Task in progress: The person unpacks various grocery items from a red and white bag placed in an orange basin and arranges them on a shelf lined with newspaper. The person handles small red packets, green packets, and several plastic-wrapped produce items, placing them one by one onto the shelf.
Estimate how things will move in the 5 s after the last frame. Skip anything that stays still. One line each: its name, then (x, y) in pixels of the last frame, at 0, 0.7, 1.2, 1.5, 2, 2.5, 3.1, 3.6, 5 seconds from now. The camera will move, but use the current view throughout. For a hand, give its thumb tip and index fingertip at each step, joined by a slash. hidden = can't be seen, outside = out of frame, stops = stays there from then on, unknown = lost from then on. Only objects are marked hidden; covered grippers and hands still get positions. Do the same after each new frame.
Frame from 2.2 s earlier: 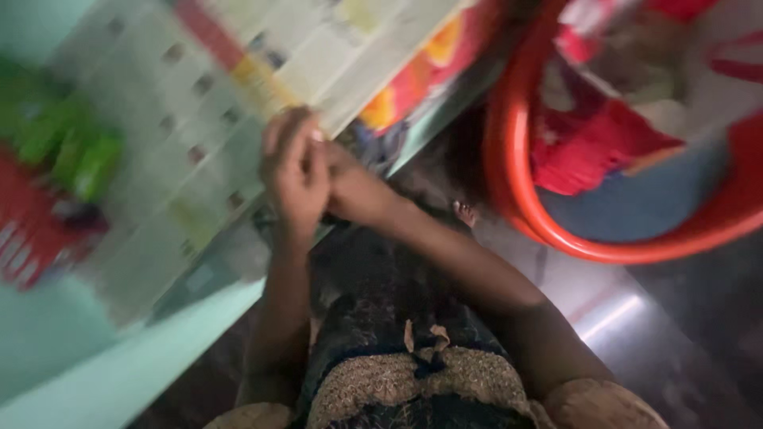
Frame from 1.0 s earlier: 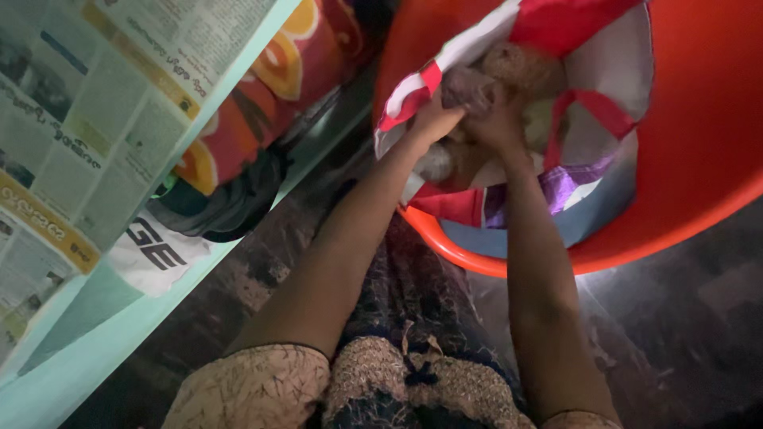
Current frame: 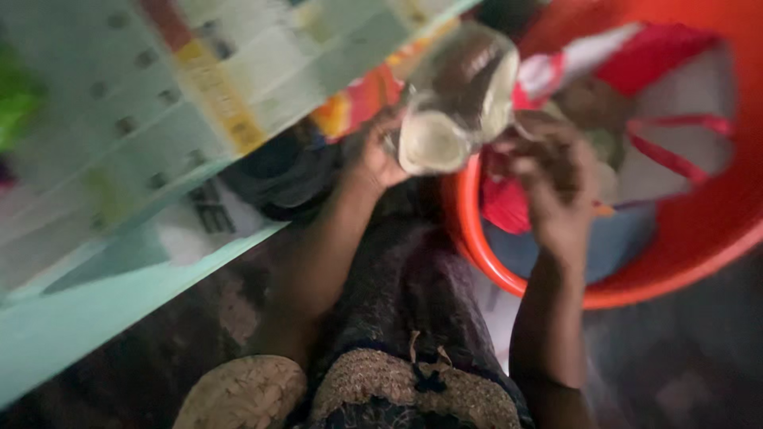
clear packet of dark brown spice: (459, 98) (110, 53) (116, 45) (127, 47) (30, 87) stops
clear packet of tan grains: (590, 105) (590, 105) (590, 105) (590, 105) (590, 105) (590, 105) (583, 144) (597, 143) (123, 65)
left hand: (398, 108)/(437, 95) (158, 61)/(121, 28) (111, 35)/(129, 50) (113, 36)/(124, 50) (221, 99)/(203, 68) (560, 154)/(578, 128) (576, 141)/(591, 124) (570, 147)/(575, 114) (149, 75)/(116, 52)
right hand: (526, 162)/(541, 135) (152, 53)/(157, 44) (133, 36)/(136, 32) (146, 50)/(146, 37) (275, 144)/(264, 125) (587, 144)/(590, 132) (575, 150)/(593, 136) (622, 187)/(665, 165) unknown

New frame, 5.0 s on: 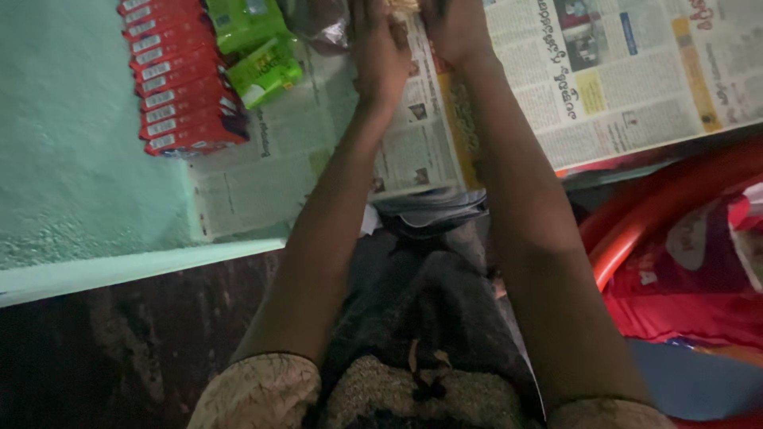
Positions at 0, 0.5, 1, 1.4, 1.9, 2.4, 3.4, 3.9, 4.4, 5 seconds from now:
clear packet of tan grains: (405, 6) (481, 45) stops
left hand: (395, 24)/outside (649, 205)/(668, 159) outside (686, 288)/(698, 267) (756, 290)/outside outside unknown

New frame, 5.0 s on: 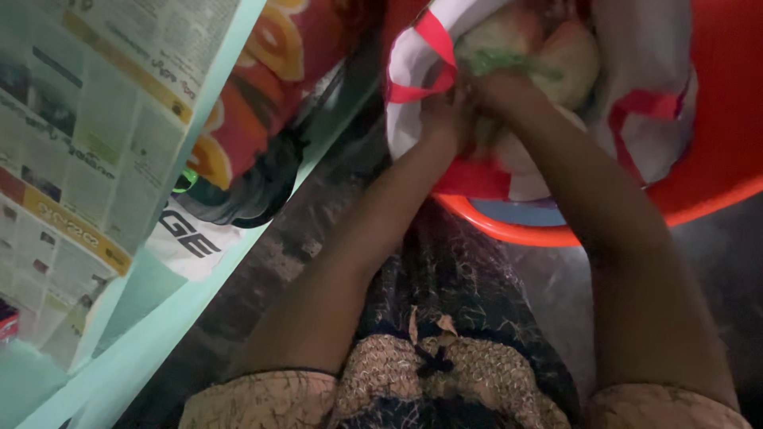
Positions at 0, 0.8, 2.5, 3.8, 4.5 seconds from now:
left hand: (471, 124)/(470, 79) (405, 107)/(405, 66) (56, 107)/(39, 93) (453, 128)/(447, 98) (263, 138)/(202, 79)
right hand: (478, 93)/(481, 90) (477, 97)/(443, 59) (127, 162)/(99, 152) (473, 111)/(475, 98) (276, 130)/(277, 71)

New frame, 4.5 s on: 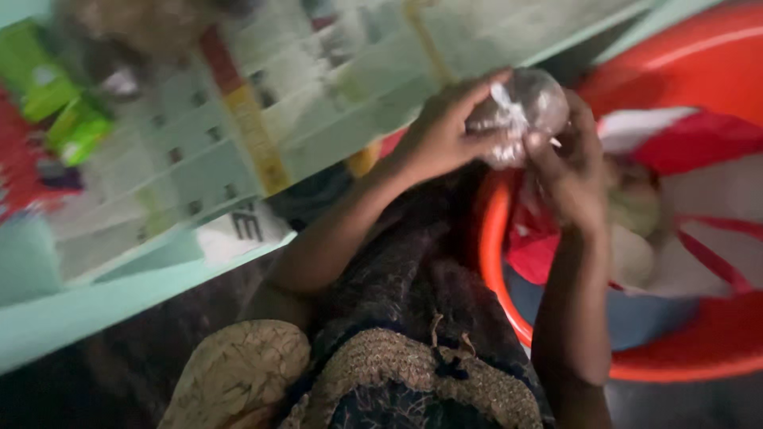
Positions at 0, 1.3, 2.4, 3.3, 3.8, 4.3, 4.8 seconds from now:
small clear packet of brown spice: (520, 113) hidden hidden hidden hidden (217, 8) (217, 8)
clear packet of white grains: (627, 256) (627, 256) (591, 285) (591, 204) (398, 74) outside outside
left hand: (509, 135)/(510, 66) outside (568, 303)/(585, 243) (568, 197)/(565, 136) unknown
right hand: (532, 133)/(554, 94) (323, 61)/(317, 24) (595, 266)/(599, 271) (596, 243)/(644, 183) unknown

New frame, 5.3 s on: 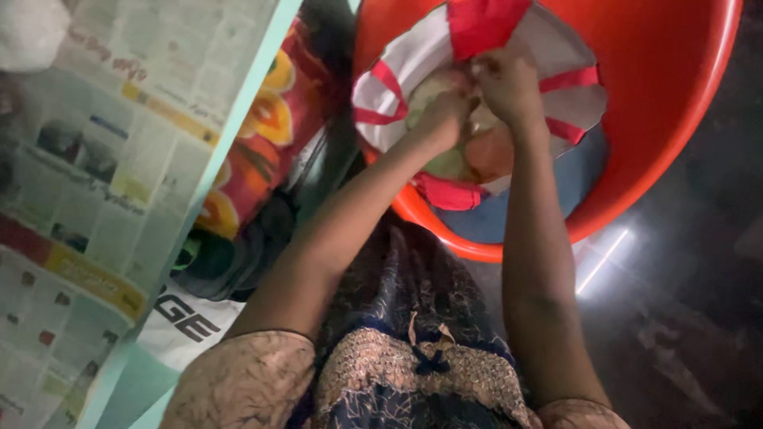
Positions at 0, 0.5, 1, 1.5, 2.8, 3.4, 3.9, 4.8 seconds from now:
clear packet of orange lentils: (489, 151) (501, 171) (501, 159) (478, 132) outside outside (25, 172) (25, 172)
pale green plastic bag of groceries: (441, 98) (441, 98) (441, 98) (441, 98) (441, 98) (441, 98) (441, 98) (475, 116)
left hand: (468, 123)/(475, 103) (478, 186)/(472, 180) (493, 170)/(485, 164) (419, 110)/(468, 114) outside outside (383, 132)/(374, 99) (466, 139)/(461, 139)
right hand: (481, 68)/(481, 58) (503, 172)/(509, 164) (525, 171)/(533, 156) (492, 138)/(480, 108) (2, 135)/outside (96, 179)/(55, 150) (403, 100)/(403, 93) (473, 147)/(478, 124)

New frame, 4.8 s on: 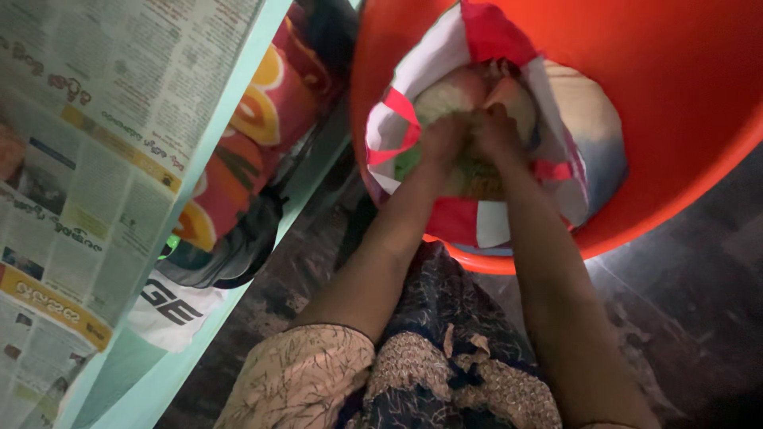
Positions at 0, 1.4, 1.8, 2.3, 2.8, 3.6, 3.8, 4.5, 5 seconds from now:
pale green plastic bag of groceries: (475, 107) (373, 227) (146, 418) (36, 49) outside outside outside hidden hidden
small bright green plastic bag: (410, 164) (410, 164) (410, 164) (410, 164) (410, 164) (410, 164) (410, 164) (465, 171) (461, 169)
left hand: (461, 130)/(456, 130) (377, 127)/(362, 94) (243, 203)/(291, 187) (48, 17)/outside outside (163, 53)/(132, 17) (281, 179)/(281, 157) (447, 158)/(446, 149) (458, 169)/(448, 167)
right hand: (470, 139)/(477, 115) (450, 193)/(452, 170) (246, 232)/(265, 218) unknown

